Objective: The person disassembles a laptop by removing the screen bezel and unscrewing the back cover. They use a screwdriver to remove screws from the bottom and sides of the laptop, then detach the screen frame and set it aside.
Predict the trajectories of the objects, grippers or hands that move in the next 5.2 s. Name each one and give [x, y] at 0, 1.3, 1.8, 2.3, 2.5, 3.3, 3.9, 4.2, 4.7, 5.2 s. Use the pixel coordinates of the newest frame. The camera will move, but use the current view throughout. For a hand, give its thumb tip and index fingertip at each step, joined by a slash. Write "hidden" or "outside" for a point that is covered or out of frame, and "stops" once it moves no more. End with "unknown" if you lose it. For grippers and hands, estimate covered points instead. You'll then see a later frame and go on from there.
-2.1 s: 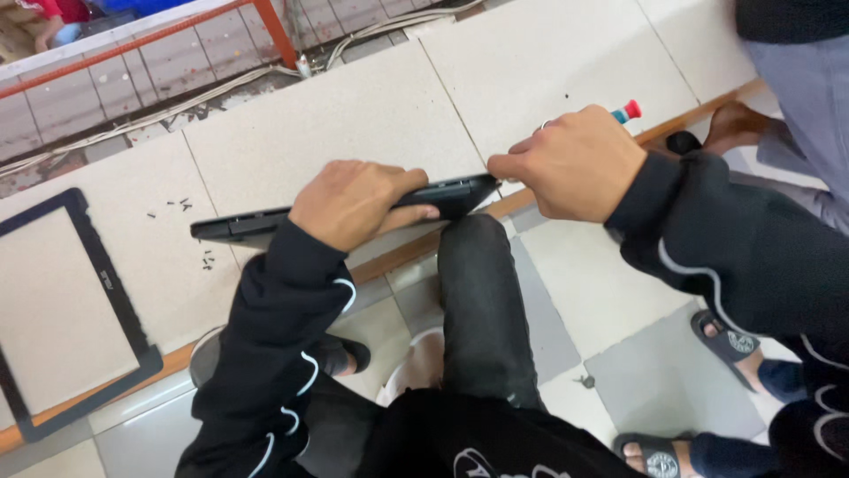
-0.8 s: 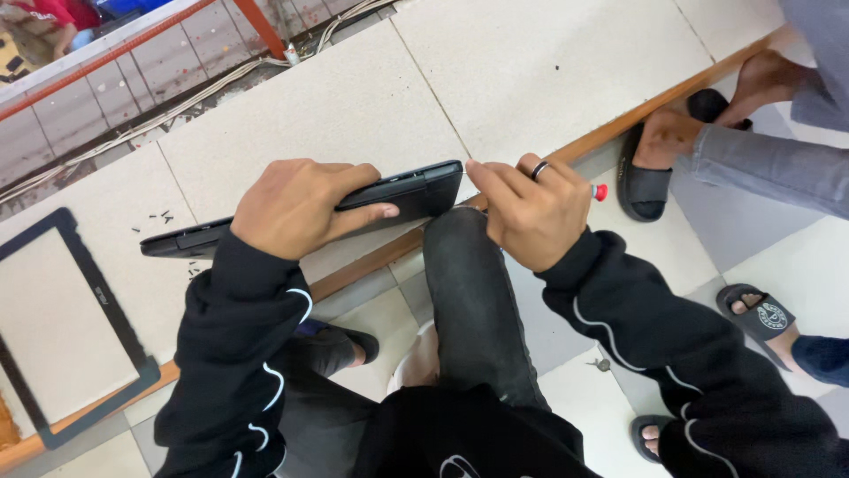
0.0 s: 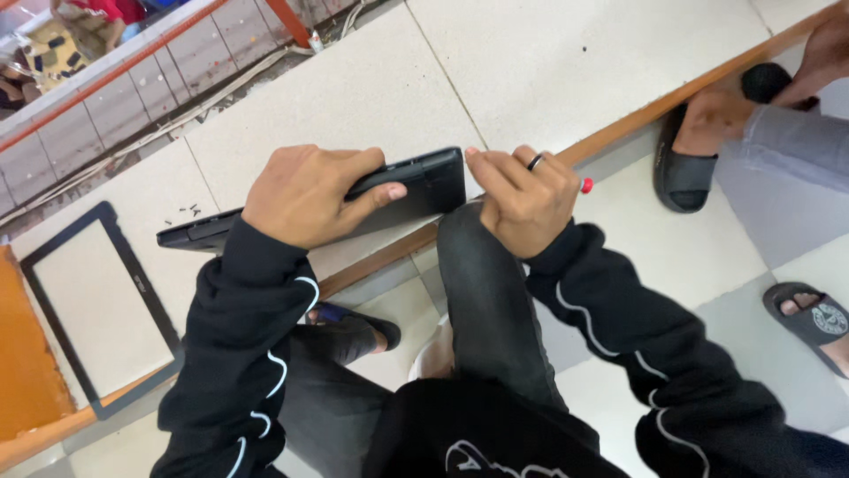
black ASUS laptop: [318, 204] [363, 204] [353, 206] [342, 215] [342, 215] [337, 213] [338, 215] [338, 220] [337, 218] [337, 232]
teal screwdriver with red cap: [544, 190] [616, 141] [617, 132] [595, 131] [607, 121] [593, 135] [564, 140] [565, 143] [550, 152] [553, 188]
left hand: [398, 190]/[368, 183] [444, 201]/[394, 191] [443, 198]/[393, 191] [450, 201]/[404, 184] [449, 199]/[407, 183] [448, 193]/[411, 177] [455, 204]/[407, 181] [461, 208]/[405, 194] [447, 178]/[417, 184] [483, 179]/[444, 217]
right hand: [492, 174]/[470, 167] [534, 148]/[512, 152] [536, 150]/[528, 161] [531, 160]/[546, 173] [541, 151]/[576, 127] [604, 147]/[539, 136] [531, 142]/[550, 160] [535, 152]/[561, 180] [524, 150]/[550, 188] [536, 173]/[554, 219]

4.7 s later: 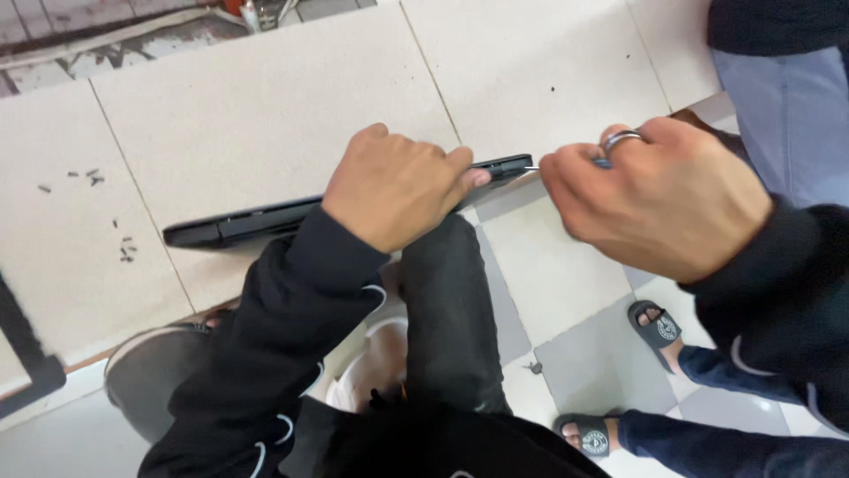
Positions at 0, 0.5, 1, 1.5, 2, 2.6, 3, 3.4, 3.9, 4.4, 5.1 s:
black ASUS laptop: [348, 203] [350, 219] [348, 214] [353, 220] [350, 216] [346, 236] [427, 265] [421, 224] [414, 223] [406, 218] [343, 212]
teal screwdriver with red cap: [613, 163] [616, 195] [596, 228] [602, 173] [581, 227] [501, 235] [497, 241] [492, 249] [484, 257] [482, 259] [504, 226]
left hand: [482, 176]/[440, 178] [517, 182]/[469, 214] [509, 161]/[467, 199] [513, 176]/[462, 207] [510, 168]/[462, 205] [460, 268]/[490, 242] [348, 374]/[435, 351] [453, 333]/[421, 275] [437, 329]/[407, 283] [416, 321]/[397, 278] [115, 153]/[108, 179]
right hand: [589, 158]/[605, 196] [604, 180]/[611, 223] [573, 198]/[565, 195] [618, 178]/[581, 192] [596, 232]/[557, 195] [512, 204]/[503, 218] [478, 236]/[469, 236] [459, 261]/[486, 242] [459, 279]/[489, 250] [444, 277]/[483, 253] [470, 238]/[504, 222]

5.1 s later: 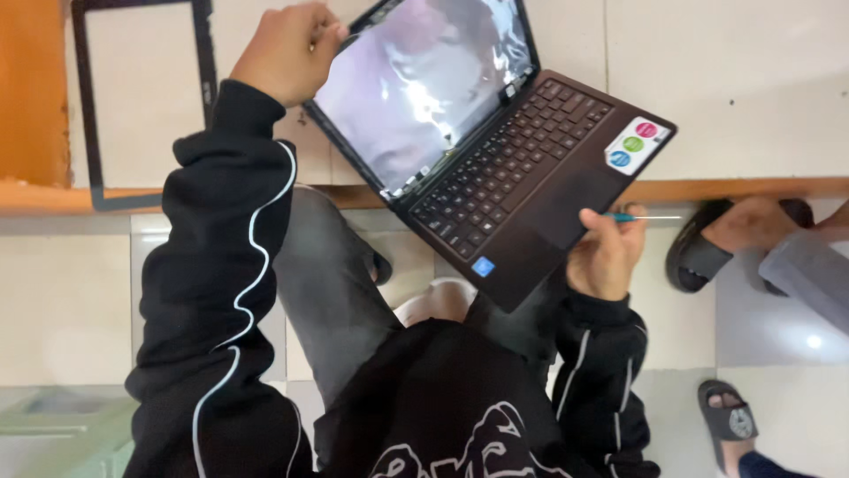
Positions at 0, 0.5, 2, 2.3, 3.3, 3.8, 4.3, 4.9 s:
black ASUS laptop: [484, 143] [458, 171] [501, 88] [489, 84] [485, 79] [483, 82] [484, 86] [484, 105]
teal screwdriver with red cap: [626, 216] hidden [739, 121] [744, 98] [729, 102] [727, 103] [737, 82] outside
left hand: [339, 27]/[325, 47] [260, 43]/[227, 16] [567, 116]/[533, 110] [565, 118]/[534, 111] [551, 130]/[535, 113] [548, 126]/[531, 116] [550, 134]/[519, 131] [540, 171]/[523, 166]
right hand: [585, 216]/[627, 214] [624, 172]/[619, 160] [731, 94]/[649, 125] [684, 76]/[653, 113] [624, 87]/[612, 103] [648, 89]/[616, 106] [607, 84]/[611, 118] [650, 105]/[713, 63]

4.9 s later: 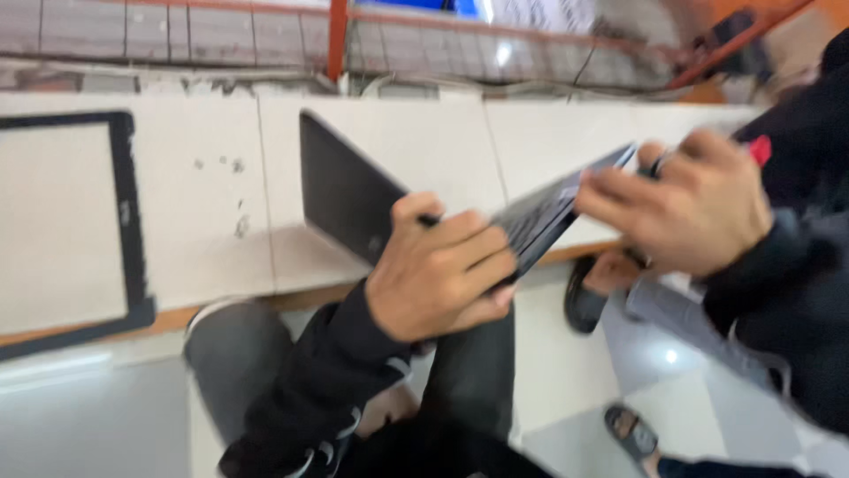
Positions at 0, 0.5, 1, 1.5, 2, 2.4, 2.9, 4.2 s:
black ASUS laptop: [458, 226] [467, 238] [466, 246] [472, 238] [456, 243] [452, 222] [438, 201] [407, 204]
teal screwdriver with red cap: [670, 169] [623, 262] [585, 258] [579, 267] [565, 250] [582, 190] [584, 151] [428, 334]
left hand: [509, 271]/[495, 269] [518, 286]/[496, 269] [498, 288]/[496, 283] [500, 292]/[499, 287] [488, 278]/[484, 266] [505, 246]/[477, 237] [472, 201]/[453, 206] [286, 195]/[297, 196]
right hand: [565, 218]/[594, 192] [578, 262]/[570, 231] [539, 289]/[538, 245] [542, 280]/[540, 239] [521, 247]/[509, 212] [556, 179]/[545, 137] [563, 128]/[561, 128] [427, 325]/[414, 326]

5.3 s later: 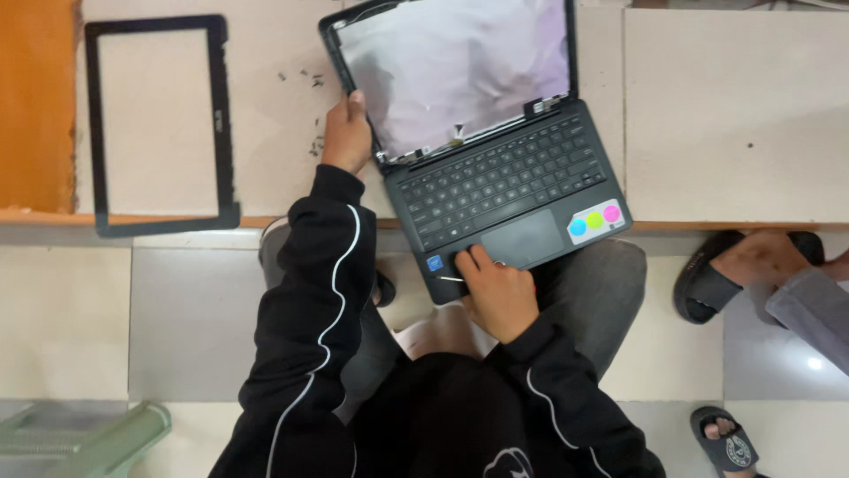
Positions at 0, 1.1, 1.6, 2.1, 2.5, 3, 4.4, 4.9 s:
black ASUS laptop: [480, 143] [487, 129] [488, 123] [492, 127] [490, 121] [485, 143] [509, 103] [498, 102]
teal screwdriver with red cap: [478, 283] [454, 274] [524, 252] [606, 234] [605, 236] [612, 258] [661, 117] [624, 138]
left hand: [355, 91]/[365, 96] [378, 133]/[373, 101] [377, 157]/[361, 124] [397, 243]/[386, 222] [394, 244]/[386, 234] [383, 261]/[373, 251] [373, 39]/[371, 55] [382, 89]/[370, 71]
right hand: [472, 298]/[467, 270] [448, 285]/[446, 266] [503, 241]/[505, 233] [582, 224]/[610, 212] [583, 228]/[606, 217] [587, 249]/[607, 245] [645, 87]/[643, 89] [605, 120]/[613, 108]

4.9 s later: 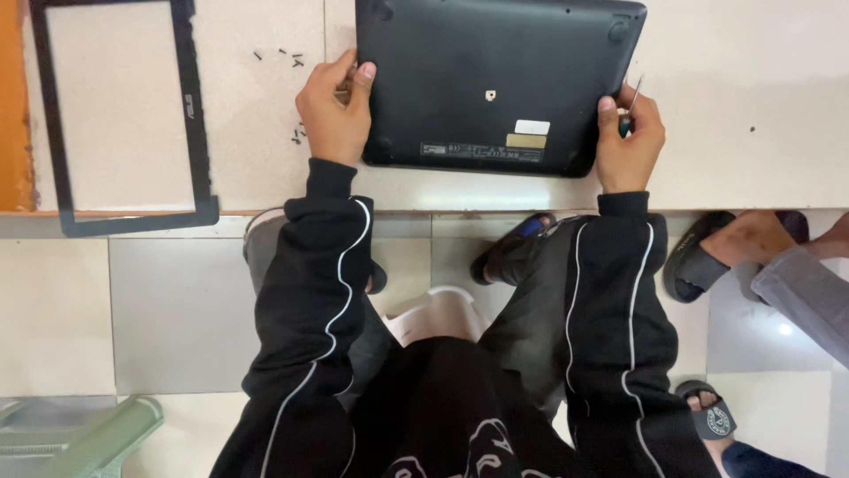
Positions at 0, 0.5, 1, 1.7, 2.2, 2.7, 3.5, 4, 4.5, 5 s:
black ASUS laptop: [494, 82] [485, 106] [491, 106] [520, 173] [519, 174] [485, 200] [460, 203] stops
teal screwdriver with red cap: [625, 121] [608, 124] [617, 148] [650, 224] [644, 223] [648, 264] [638, 272] [646, 269] [622, 291] [629, 300]
left hand: [369, 68]/[355, 47] [381, 89]/[377, 111] [371, 164]/[371, 149] [360, 194]/[385, 222] [357, 207]/[369, 186] [322, 217]/[379, 199] [293, 226]/[351, 205] [298, 225]/[356, 202] [287, 218]/[351, 202] [283, 213]/[343, 202]
right hand: [606, 101]/[615, 88] [588, 109]/[596, 102] [591, 140]/[608, 142] [685, 195]/[659, 169] [689, 208]/[659, 171] [636, 261]/[649, 206] [599, 260]/[612, 219] [605, 249]/[618, 219] [579, 249]/[582, 243] [598, 260]/[607, 250]

